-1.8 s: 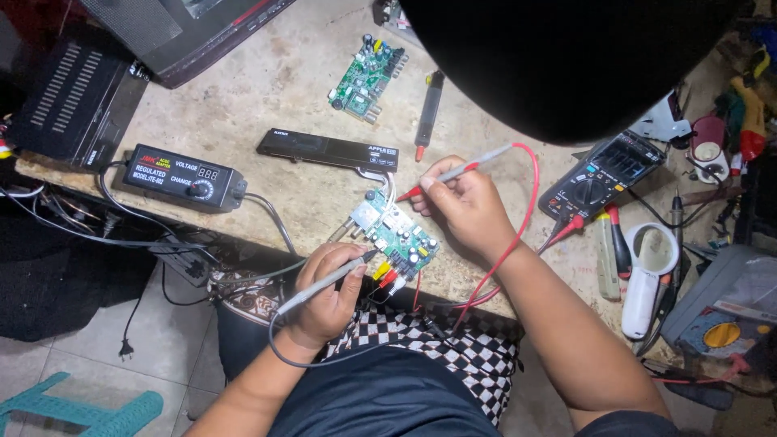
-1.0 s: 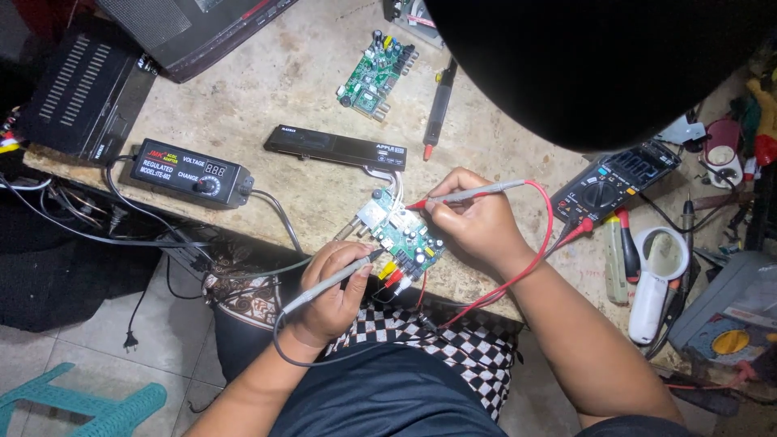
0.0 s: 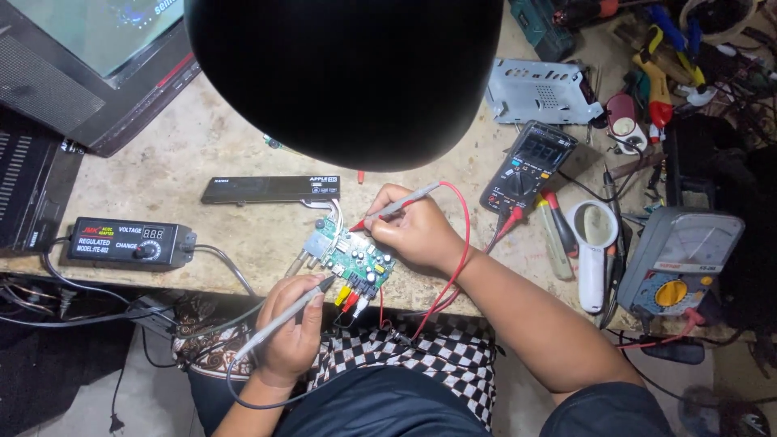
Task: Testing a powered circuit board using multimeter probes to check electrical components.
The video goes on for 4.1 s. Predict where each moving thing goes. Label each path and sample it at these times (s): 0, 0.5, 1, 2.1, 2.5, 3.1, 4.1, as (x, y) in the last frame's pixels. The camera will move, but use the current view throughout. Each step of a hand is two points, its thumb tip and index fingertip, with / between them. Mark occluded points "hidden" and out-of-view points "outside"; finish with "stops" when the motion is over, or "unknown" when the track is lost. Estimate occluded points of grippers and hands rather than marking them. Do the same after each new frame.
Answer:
grey multimeter probe with red tip: (396, 206) (390, 190) (382, 180) (368, 198) (379, 186) (370, 172) (366, 175)
left hand: (319, 296)/(319, 280) (318, 290)/(316, 282) (314, 290)/(311, 280) (318, 298)/(318, 281) (314, 297)/(313, 281) (307, 292)/(306, 284) (303, 300)/(308, 281)
right hand: (370, 226)/(371, 224) (360, 207)/(360, 204) (359, 206)/(357, 205) (359, 212)/(359, 215) (360, 201)/(360, 206) (350, 194)/(353, 193) (345, 198)/(348, 201)

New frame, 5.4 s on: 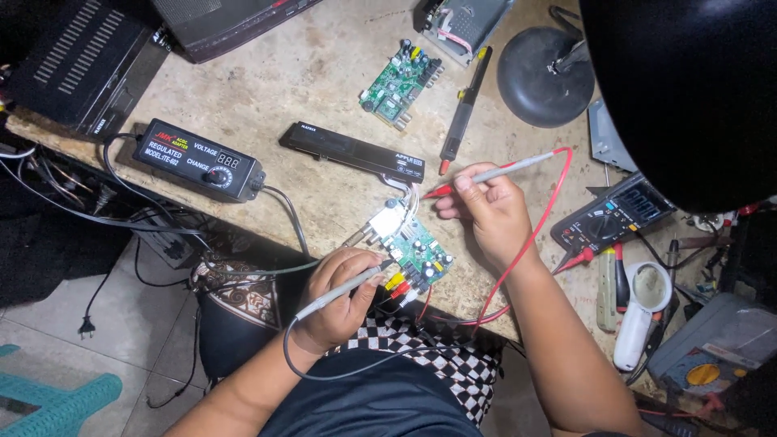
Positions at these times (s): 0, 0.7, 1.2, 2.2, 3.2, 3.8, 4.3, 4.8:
grey multimeter probe with red tip: (490, 175) (477, 204) (473, 209) (474, 210) (459, 229) (458, 223) (459, 222) (467, 218)
long black set-top box front panel: (352, 152) (352, 152) (352, 152) (375, 152) (374, 145) stops
right hand: (459, 179)/(458, 177) (438, 206)/(437, 197) (439, 208)/(438, 205) (439, 213)/(440, 214) (417, 221)/(420, 214) (418, 217)/(420, 209) (421, 216)/(422, 208) (427, 212)/(429, 207)

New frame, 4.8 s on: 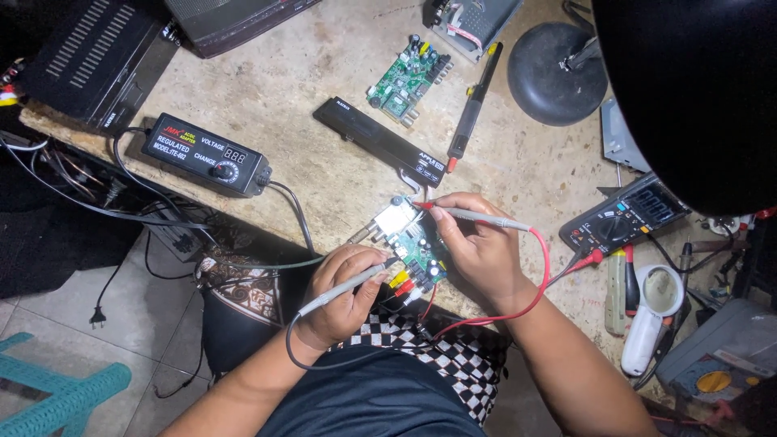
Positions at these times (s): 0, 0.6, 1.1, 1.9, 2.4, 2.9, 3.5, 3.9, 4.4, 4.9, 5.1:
grey multimeter probe with red tip: (474, 216) (442, 199) (455, 204) (464, 201) (453, 209) (440, 209) (444, 183) (445, 184) (427, 196) stops
right hand: (434, 209)/(435, 204) (425, 204)/(428, 208) (424, 206)/(428, 202) (429, 200)/(430, 197) (423, 208)/(427, 203) (424, 206)/(427, 210) (420, 197)/(422, 186) (418, 196)/(421, 186) (419, 204)/(418, 201) stops

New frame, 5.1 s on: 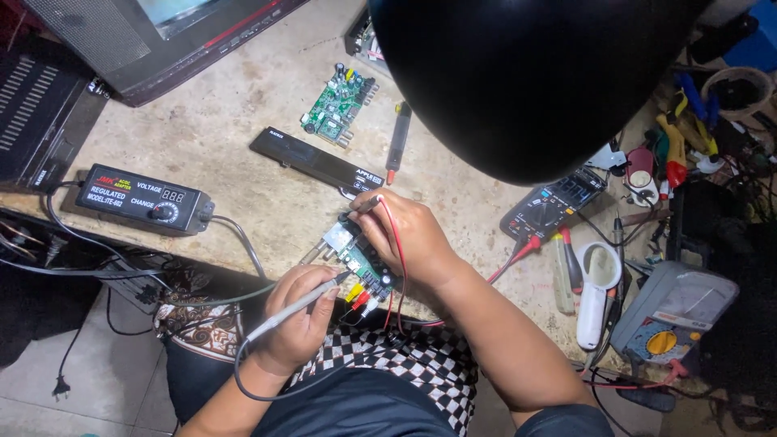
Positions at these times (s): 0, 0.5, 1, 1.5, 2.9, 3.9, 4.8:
grey multimeter probe with red tip: (365, 205) (375, 201) (376, 196) (371, 201) (377, 196) (366, 205) (393, 191)
right hand: (360, 216)/(356, 213) (357, 213)/(360, 207) (357, 211)/(359, 201) (357, 213)/(359, 206) (356, 211)/(358, 201) (354, 216)/(357, 211) (368, 209)/(367, 199)

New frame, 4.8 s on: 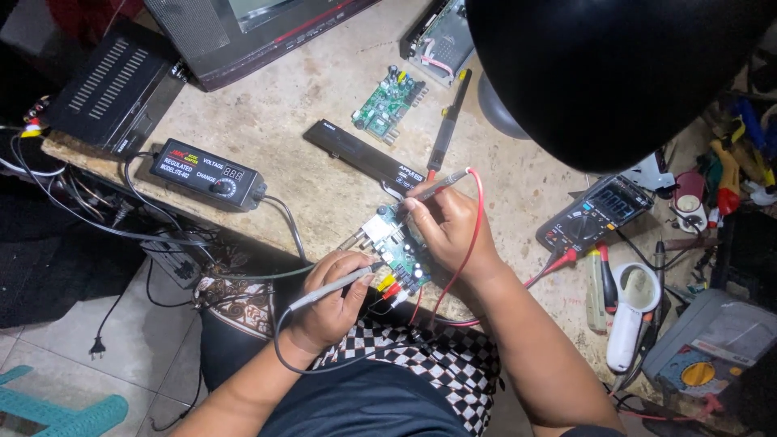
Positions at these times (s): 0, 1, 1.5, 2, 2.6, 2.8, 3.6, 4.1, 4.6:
grey multimeter probe with red tip: (436, 187) (422, 198) (414, 204) (414, 212) (520, 185) (538, 169) (519, 175) (522, 175) (542, 186)
right hand: (410, 201)/(410, 192) (402, 209)/(404, 203) (407, 213)/(403, 207) (409, 215)/(402, 212) (476, 172)/(472, 164) (509, 156)/(500, 149) (482, 159)/(483, 148) (487, 158)/(472, 156) (492, 157)/(475, 155)

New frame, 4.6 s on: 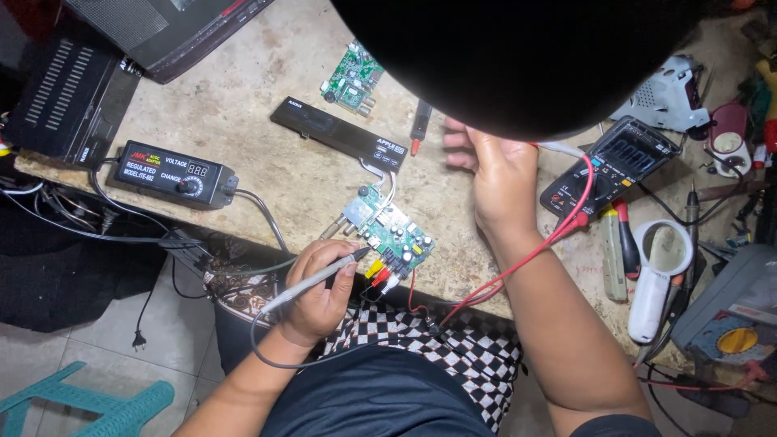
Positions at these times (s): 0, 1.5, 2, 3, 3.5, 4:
grey multimeter probe with red tip: (534, 143) (506, 134) (500, 137) (440, 162) (442, 164) (473, 148)
right hand: (472, 116)/(454, 116) (462, 119)/(459, 111) (455, 125)/(455, 117) (395, 171)/(389, 164) (396, 170)/(393, 160) (429, 146)/(428, 138)

